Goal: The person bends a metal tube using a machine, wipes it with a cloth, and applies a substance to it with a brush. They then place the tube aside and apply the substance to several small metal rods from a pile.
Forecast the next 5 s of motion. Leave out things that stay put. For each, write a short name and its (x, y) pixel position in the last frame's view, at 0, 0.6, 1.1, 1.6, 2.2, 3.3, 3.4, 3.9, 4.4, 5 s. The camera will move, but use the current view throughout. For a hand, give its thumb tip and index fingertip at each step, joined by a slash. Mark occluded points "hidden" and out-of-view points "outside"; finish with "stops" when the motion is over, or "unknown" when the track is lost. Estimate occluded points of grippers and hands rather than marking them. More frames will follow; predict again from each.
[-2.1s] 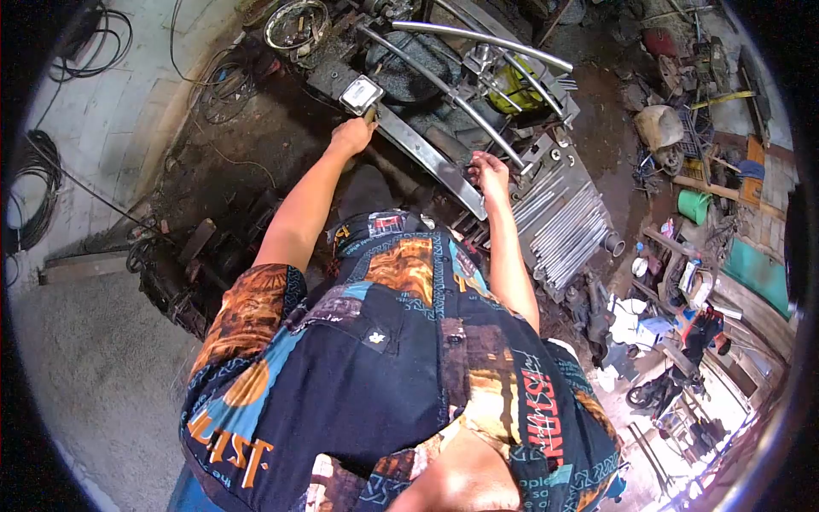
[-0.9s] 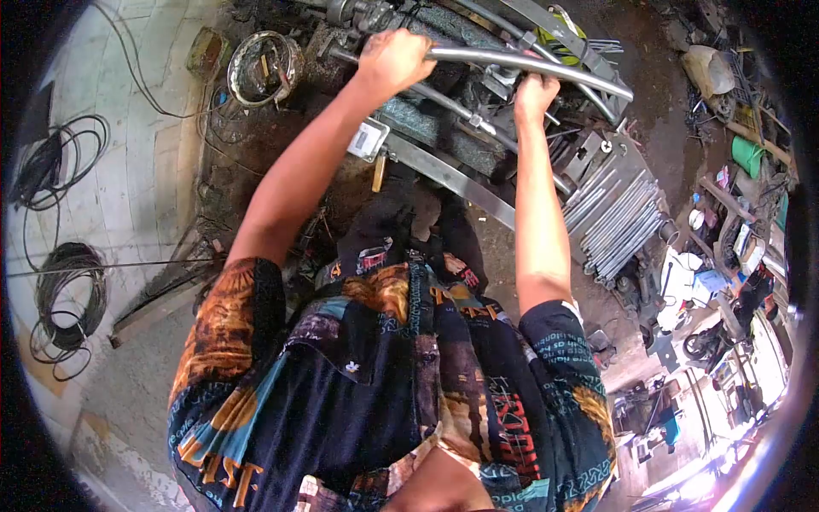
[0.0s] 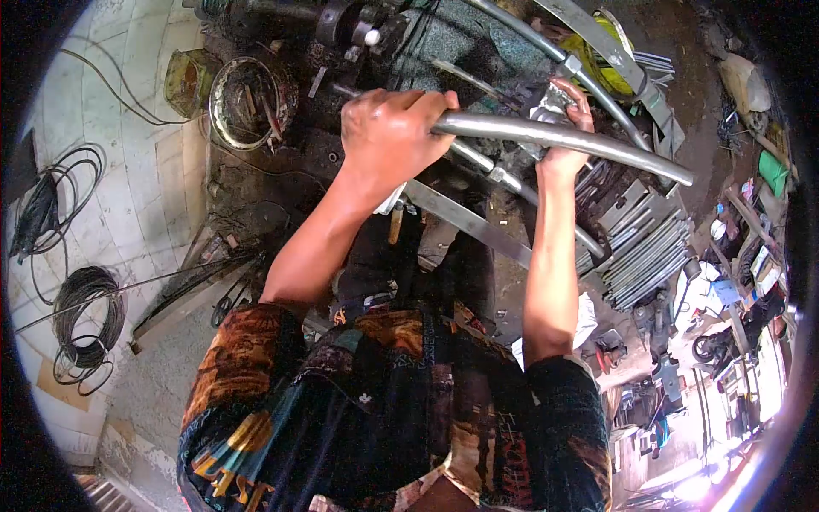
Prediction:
long shiny metal tube: (544, 133) (529, 113) (510, 98) (525, 99) (524, 102) (498, 83) (495, 81) (503, 86) (514, 90) (529, 82)
left hand: (446, 111)/(437, 110) (424, 87)/(407, 91) (407, 72)/(387, 81) (409, 68)/(389, 72) (405, 61)/(380, 79) (385, 50)/(376, 84) (384, 52)/(377, 87) (383, 54)/(373, 86) (411, 73)/(400, 72) (398, 71)/(394, 55)
right hand: (576, 109)/(554, 84) (550, 87)/(537, 66) (540, 77)/(526, 60) (543, 76)/(532, 57) (532, 73)/(525, 58) (532, 74)/(526, 54) (530, 73)/(524, 53) (528, 73)/(520, 49) (535, 71)/(533, 45) (541, 88)/(547, 66)

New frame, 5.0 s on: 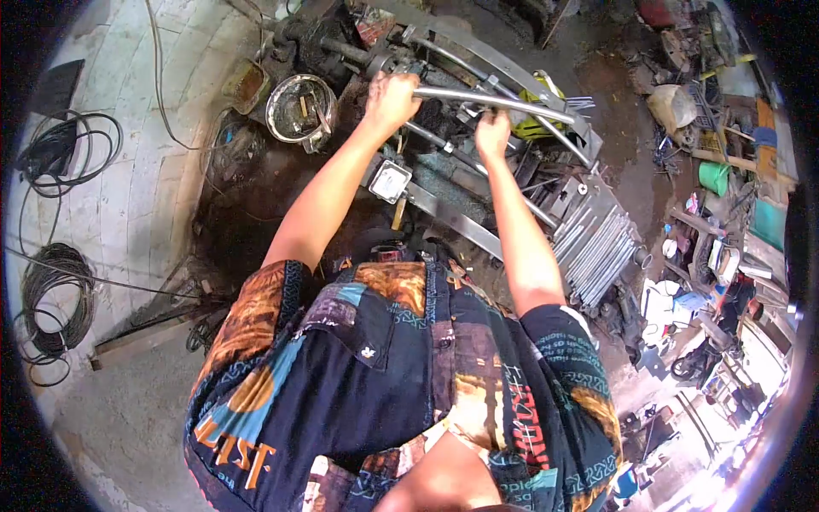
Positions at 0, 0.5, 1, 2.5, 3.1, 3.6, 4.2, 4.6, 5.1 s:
red-handled brush: (320, 118) (320, 118) (320, 118) (320, 118) (331, 140) (333, 130) (342, 125) (363, 134) (424, 163)
left hand: (414, 96)/(413, 87) (354, 167)/(340, 140) (307, 158)/(293, 137) (277, 128)/(272, 109) (272, 135)/(267, 116) (269, 132)/(264, 112) (273, 132)/(268, 112) (293, 135)/(288, 114) (352, 170)/(347, 144)
right hand: (490, 110)/(493, 100) (465, 195)/(464, 186) (368, 160)/(373, 150) (340, 151)/(336, 137) (347, 164)/(339, 145) (341, 150)/(337, 134) (346, 143)/(343, 136) (365, 157)/(360, 154) (424, 185)/(414, 181)

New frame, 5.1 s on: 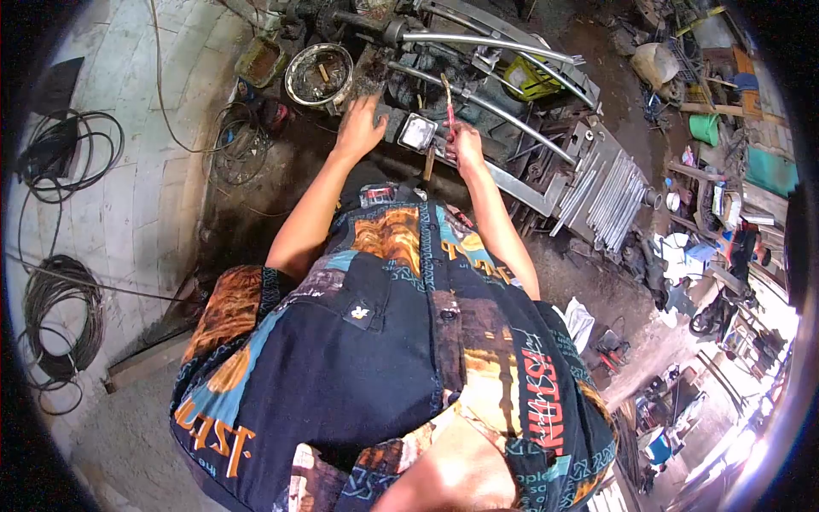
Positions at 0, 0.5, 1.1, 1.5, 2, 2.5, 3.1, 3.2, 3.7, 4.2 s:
red-handled brush: (449, 108) (449, 101) (437, 70) (423, 58) (431, 63) (434, 65) (434, 60) (433, 61) (441, 82) (441, 82)
left hand: (383, 116)/(376, 92) (403, 144)/(392, 122) (432, 162)/(419, 159) (430, 167)/(420, 170) (427, 167)/(420, 167) stops
right hand: (453, 125)/(442, 124) (449, 116)/(442, 115) (434, 77)/(428, 81) (415, 69)/(412, 73) (427, 78)/(423, 85) (433, 78)/(435, 84) (434, 73)/(438, 76) (433, 75)/(437, 77) (442, 91)/(446, 98) (443, 96)/(446, 99)

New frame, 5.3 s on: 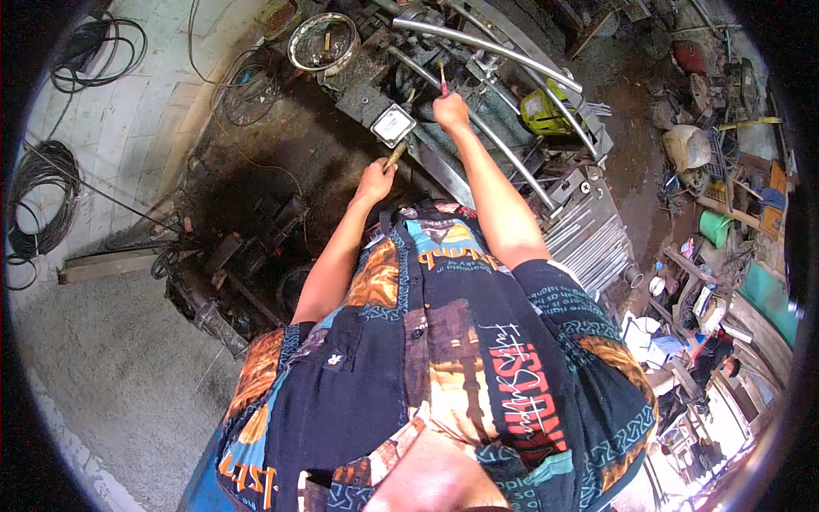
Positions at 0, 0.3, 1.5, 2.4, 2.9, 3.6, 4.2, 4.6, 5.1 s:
red-handled brush: (444, 84) (442, 82) (434, 58) (438, 57) (429, 69) (431, 65) (426, 83) stops
wooden switch lever: (394, 157) (394, 156) (388, 157) (387, 155) (385, 154) (384, 153) (382, 153) stops
left hand: (395, 164)/(390, 162) (394, 165)/(390, 163) (388, 165)/(384, 161) (385, 166)/(381, 161) (385, 164)/(379, 158) (381, 164)/(380, 159) (380, 162)/(378, 159) (380, 160)/(374, 156) (377, 158)/(372, 155)
right hand: (440, 98)/(443, 104) (438, 96)/(440, 102) (426, 72)/(430, 77) (432, 64)/(433, 76) (426, 75)/(429, 88) (425, 72)/(428, 84) (424, 96)/(427, 105) stops

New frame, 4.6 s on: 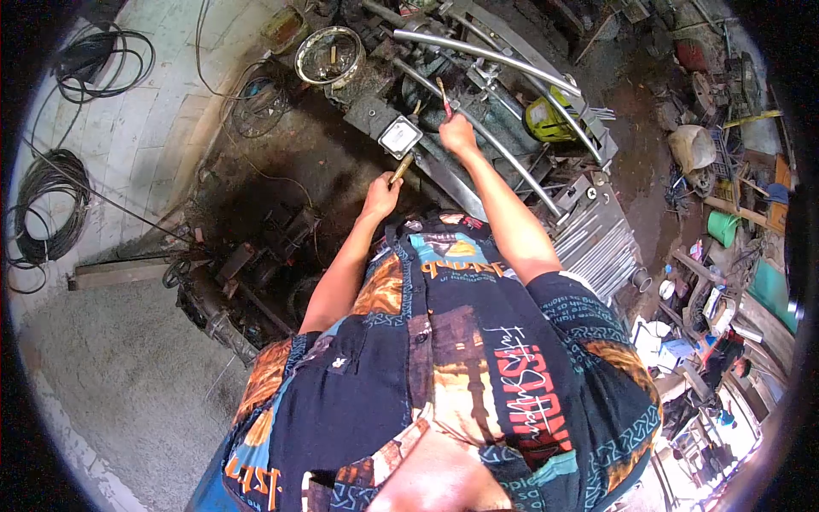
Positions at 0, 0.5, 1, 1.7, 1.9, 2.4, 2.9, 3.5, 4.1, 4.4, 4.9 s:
red-handled brush: (445, 102) (441, 100) (440, 98) (436, 95) (434, 94) (427, 91) stops
wooden switch lever: (401, 169) (399, 167) (397, 166) (394, 164) (392, 163) (387, 161) (384, 158) stops
left hand: (401, 179)/(395, 175) (397, 177)/(392, 173) (396, 176)/(390, 172) (391, 175)/(387, 172) (390, 174)/(386, 172) (384, 171)/(380, 167) stops
right hand: (446, 122)/(450, 125) (440, 121)/(446, 121) (441, 118)/(445, 122) (436, 114)/(440, 119) (434, 115)/(439, 119) (427, 114)/(433, 113) stops

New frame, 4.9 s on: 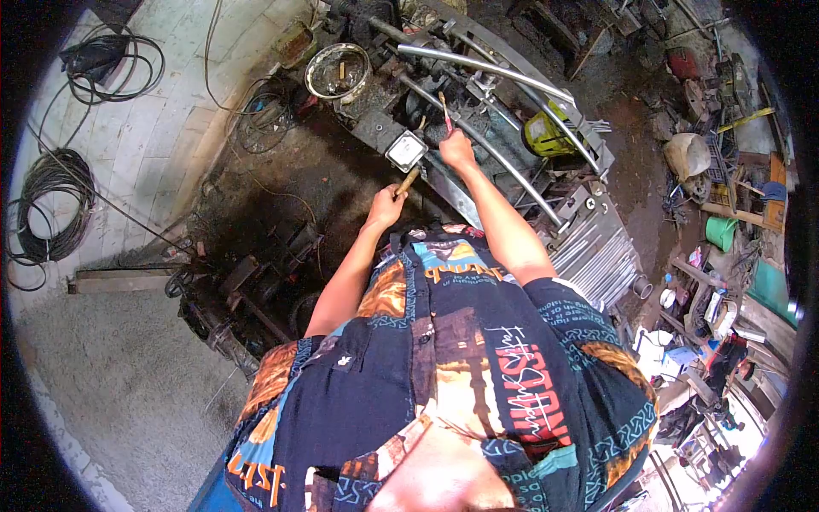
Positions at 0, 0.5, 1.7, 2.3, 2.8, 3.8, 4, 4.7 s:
red-handled brush: (447, 118) hidden (369, 81) (357, 74) stops

